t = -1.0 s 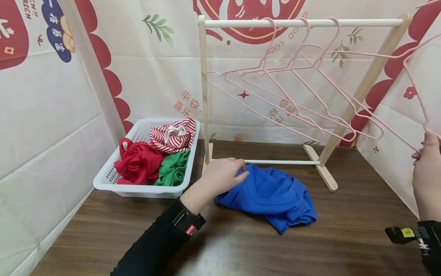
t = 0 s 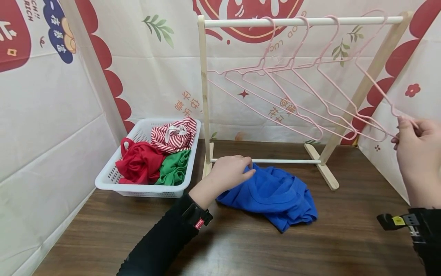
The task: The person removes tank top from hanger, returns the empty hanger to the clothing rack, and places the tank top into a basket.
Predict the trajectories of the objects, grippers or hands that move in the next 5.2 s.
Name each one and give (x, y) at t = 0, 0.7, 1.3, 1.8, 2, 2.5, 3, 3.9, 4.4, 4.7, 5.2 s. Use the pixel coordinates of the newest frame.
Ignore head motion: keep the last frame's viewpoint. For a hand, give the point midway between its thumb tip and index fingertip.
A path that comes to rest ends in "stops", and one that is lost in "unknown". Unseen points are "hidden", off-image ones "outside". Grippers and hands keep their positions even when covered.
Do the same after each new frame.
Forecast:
blue tank top: (269, 195) (269, 195) (269, 195) (269, 195) (269, 195) (269, 195) (269, 195) (272, 194) (265, 192) (252, 187) (255, 194)
left hand: (259, 170) (255, 170) (250, 166) (247, 164) (248, 167) (253, 174) (252, 193) (241, 184) (237, 157) (231, 142) (257, 170)
right hand: (408, 122) (407, 126) (411, 125) (388, 127) (362, 140) (321, 166) (303, 177) (299, 181) (300, 175) (298, 174) (294, 174)

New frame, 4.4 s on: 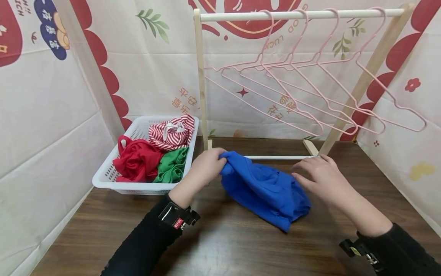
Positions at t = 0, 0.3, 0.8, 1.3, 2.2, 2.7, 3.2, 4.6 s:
blue tank top: (264, 189) (250, 185) (254, 192) (253, 190) (251, 188) (253, 193) (250, 193) (212, 149)
left hand: (235, 155) (229, 140) (255, 168) (265, 193) (261, 189) (259, 188) (254, 176) (206, 127)
right hand: (299, 173) (297, 171) (293, 171) (290, 174) (290, 177) (286, 176) (284, 169) (273, 148)

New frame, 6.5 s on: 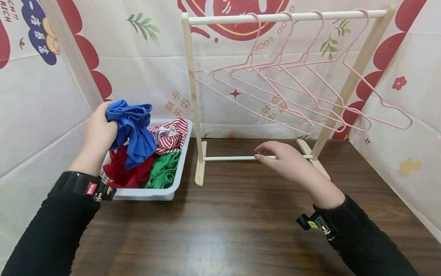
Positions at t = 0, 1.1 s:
blue tank top: (133, 132) (153, 146)
left hand: (120, 109) (161, 138)

